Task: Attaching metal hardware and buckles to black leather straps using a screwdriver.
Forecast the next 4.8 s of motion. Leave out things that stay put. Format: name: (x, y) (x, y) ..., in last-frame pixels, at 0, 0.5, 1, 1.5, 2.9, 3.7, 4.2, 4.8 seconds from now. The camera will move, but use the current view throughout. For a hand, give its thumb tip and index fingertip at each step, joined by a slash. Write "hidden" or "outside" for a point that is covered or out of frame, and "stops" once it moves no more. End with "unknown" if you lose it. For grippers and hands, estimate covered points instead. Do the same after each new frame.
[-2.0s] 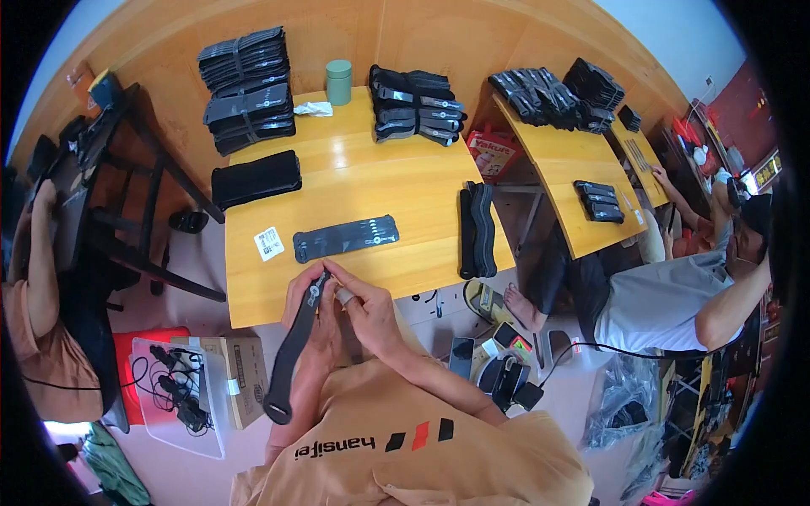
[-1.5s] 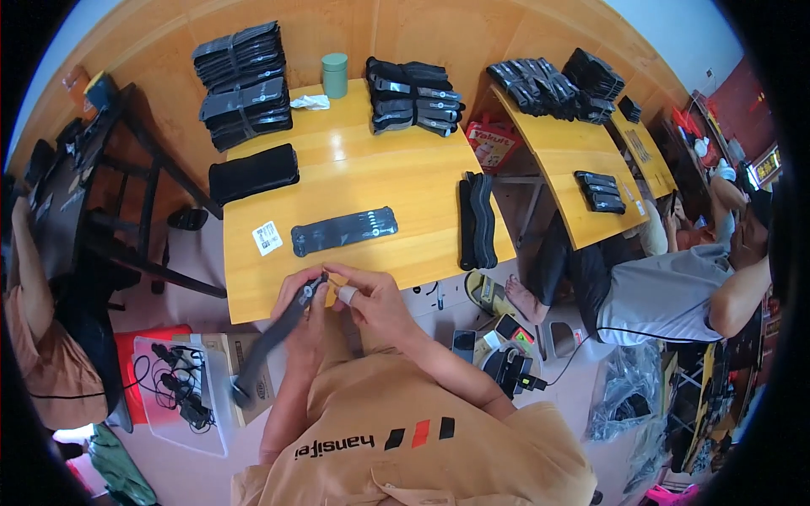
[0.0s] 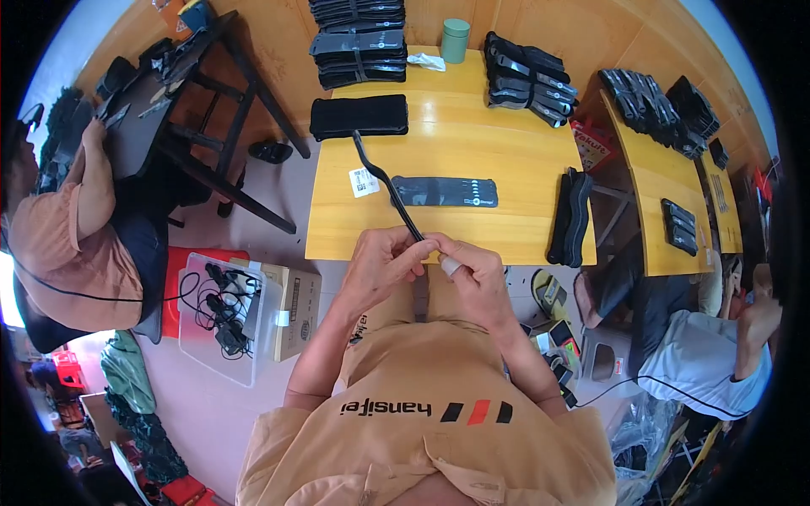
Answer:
black strap with loop end: (389, 187) (416, 185) (414, 189) (450, 237) (533, 232) (578, 161) (535, 155) (409, 239)
black strap with loop end: (389, 187) (416, 185) (414, 189) (451, 237) (349, 260) (327, 214) stops
orange-handled screwdriver: (441, 258) (443, 265) (462, 280) (458, 295) (589, 265) hidden hidden hidden
left hand: (430, 242)/(425, 254) (432, 251)/(422, 267) (430, 242)/(419, 270) (423, 284)/(404, 307) (250, 261)/(243, 293) (307, 249)/(320, 269) (306, 252)/(318, 276) (422, 237)/(441, 242)
right hand: (450, 262)/(433, 237) (454, 271)/(435, 251) (451, 271)/(433, 248) (427, 300)/(441, 296) (624, 212)/(620, 221) (592, 204)/(593, 209) (582, 210)/(586, 199) (481, 280)/(484, 254)

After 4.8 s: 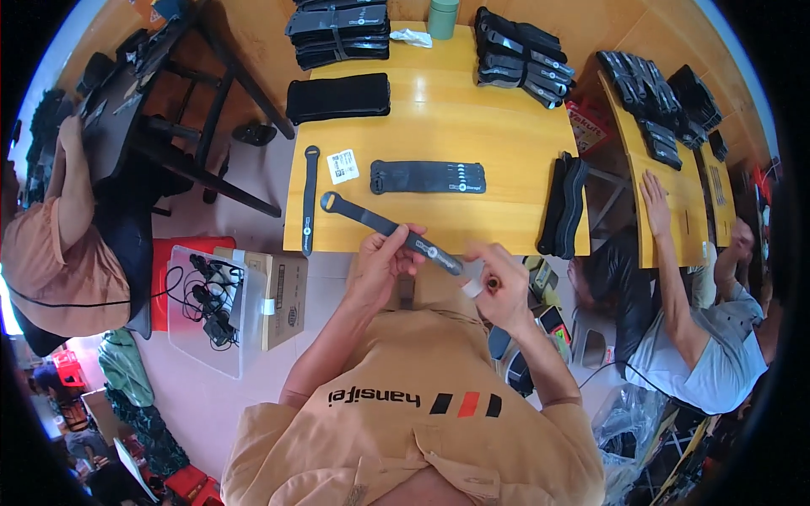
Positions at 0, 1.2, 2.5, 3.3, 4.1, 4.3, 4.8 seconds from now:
black strap with loop end: (390, 230) (436, 244) (446, 227) stops
orange-handled screwdriver: hidden (517, 248) (400, 194) (396, 189) hidden hidden hidden
left hand: (404, 229)/(424, 233) (384, 247)/(386, 243) (377, 187)/(374, 182) stops
right hand: (466, 275)/(469, 248) (494, 236)/(499, 234) (410, 194)/(398, 185) (408, 194)/(397, 184) stops

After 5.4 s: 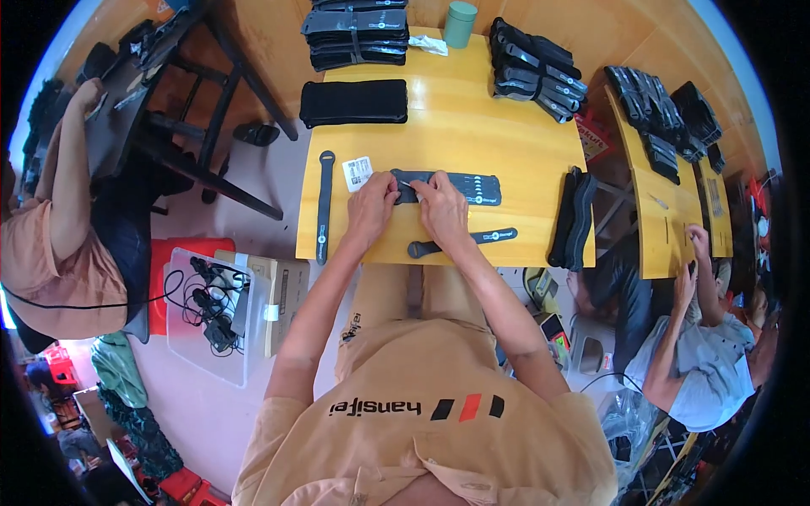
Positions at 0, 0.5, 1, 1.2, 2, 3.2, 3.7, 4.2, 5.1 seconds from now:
black strap with loop end: (471, 239) (471, 239) (471, 239) (471, 239) (460, 243) (446, 201) stops
orange-handled screwdriver: (413, 188) (413, 189) (417, 184) (482, 188) (523, 239) (506, 203) (507, 203) stops
left hand: (397, 194)/(390, 189) (388, 208)/(383, 202) (312, 303)/(312, 299) (340, 291)/(339, 289) (408, 244)/(401, 240) (396, 199)/(386, 201) (394, 199)/(386, 202) (395, 198)/(385, 202) (394, 198)/(379, 197)
right hand: (428, 198)/(416, 184) (423, 192)/(414, 184) (432, 192)/(422, 177) (480, 192)/(483, 179) (506, 242)/(507, 238) (495, 205)/(498, 204) stops

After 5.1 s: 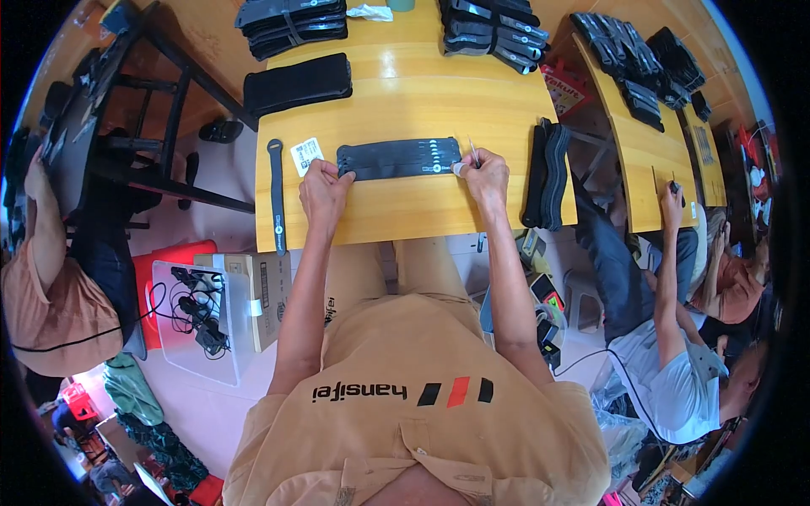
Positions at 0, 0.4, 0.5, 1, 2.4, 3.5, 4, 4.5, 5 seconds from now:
black strap with loop end: (277, 196) (277, 196) (277, 196) hidden (275, 212) (338, 179) (335, 170) (341, 156) (337, 156)
orange-handled screwdriver: (476, 159) (479, 154) (476, 154) (489, 139) hidden (422, 245) (429, 245) (441, 242) (439, 242)
left hand: (350, 175)/(334, 176) (350, 172)/(334, 171) (349, 171)/(332, 170) (340, 149)/(332, 143) (296, 229)/(289, 227) (378, 203)/(381, 200) (387, 196)/(384, 194) (401, 190)/(393, 187) (401, 193)/(393, 185)
right hand: (458, 166)/(466, 166) (460, 165)/(466, 165) (460, 165)/(465, 164) (480, 141)/(481, 139) (391, 252)/(387, 241) (430, 252)/(412, 217) (442, 253)/(416, 215) (447, 244)/(428, 216) (443, 244)/(429, 213)

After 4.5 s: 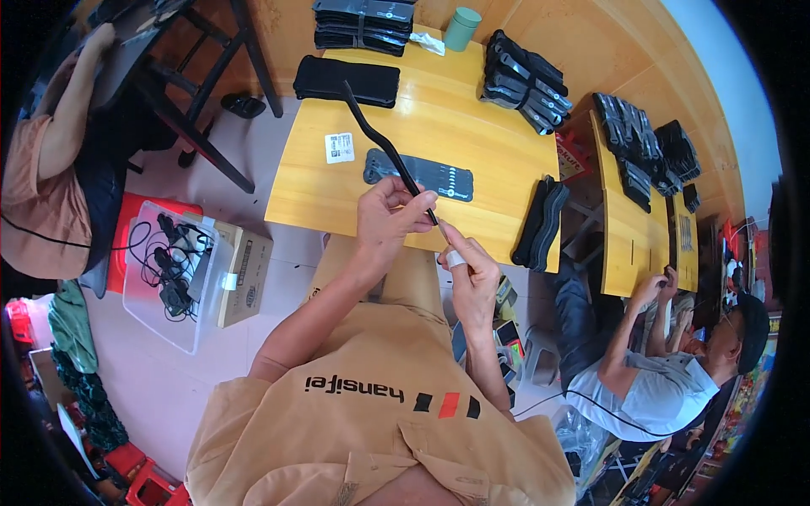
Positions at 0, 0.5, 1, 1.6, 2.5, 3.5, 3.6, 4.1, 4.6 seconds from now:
black strap with loop end: (387, 149) (384, 148) (386, 150) (386, 147) (394, 146) (376, 159) (371, 160) (352, 200) (359, 209)
orange-handled screwdriver: (449, 249) (448, 249) (447, 252) (449, 267) (443, 257) (442, 257) (440, 257) (444, 245) (444, 243)
left hand: (431, 192)/(421, 190) (431, 194)/(422, 189) (431, 196)/(422, 189) (440, 214)/(427, 188) (439, 215)/(432, 192) (435, 218)/(425, 198) (435, 217)/(424, 197) (436, 218)/(430, 196) (438, 208)/(437, 206)

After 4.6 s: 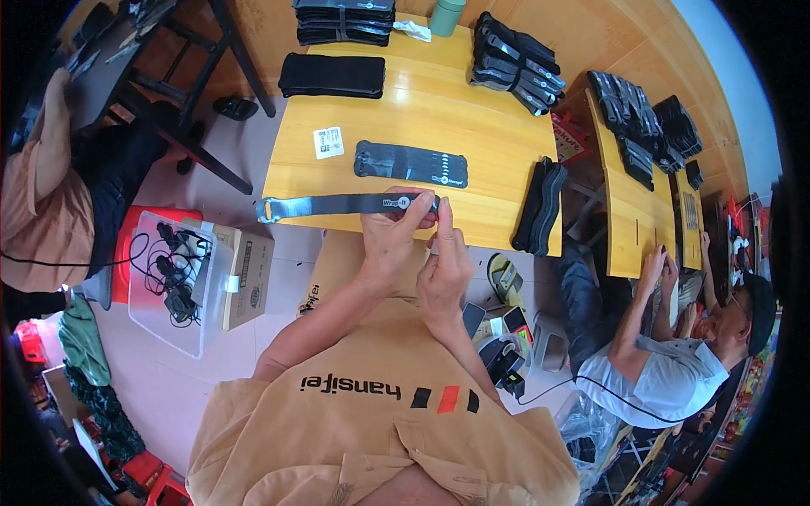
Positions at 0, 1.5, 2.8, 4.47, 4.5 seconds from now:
black strap with loop end: (348, 204) (348, 164) (418, 165) (461, 293) (462, 288)
orange-handled screwdriver: (438, 233) (445, 239) (463, 238) hidden hidden
left hand: (428, 197)/(428, 195) (428, 203)/(423, 205) (452, 194)/(427, 235) (455, 295)/(435, 314) (455, 290)/(436, 311)
right hand: (444, 247)/(447, 201) (451, 246)/(438, 214) (463, 246)/(455, 210) (466, 294)/(474, 302) (468, 291)/(476, 301)

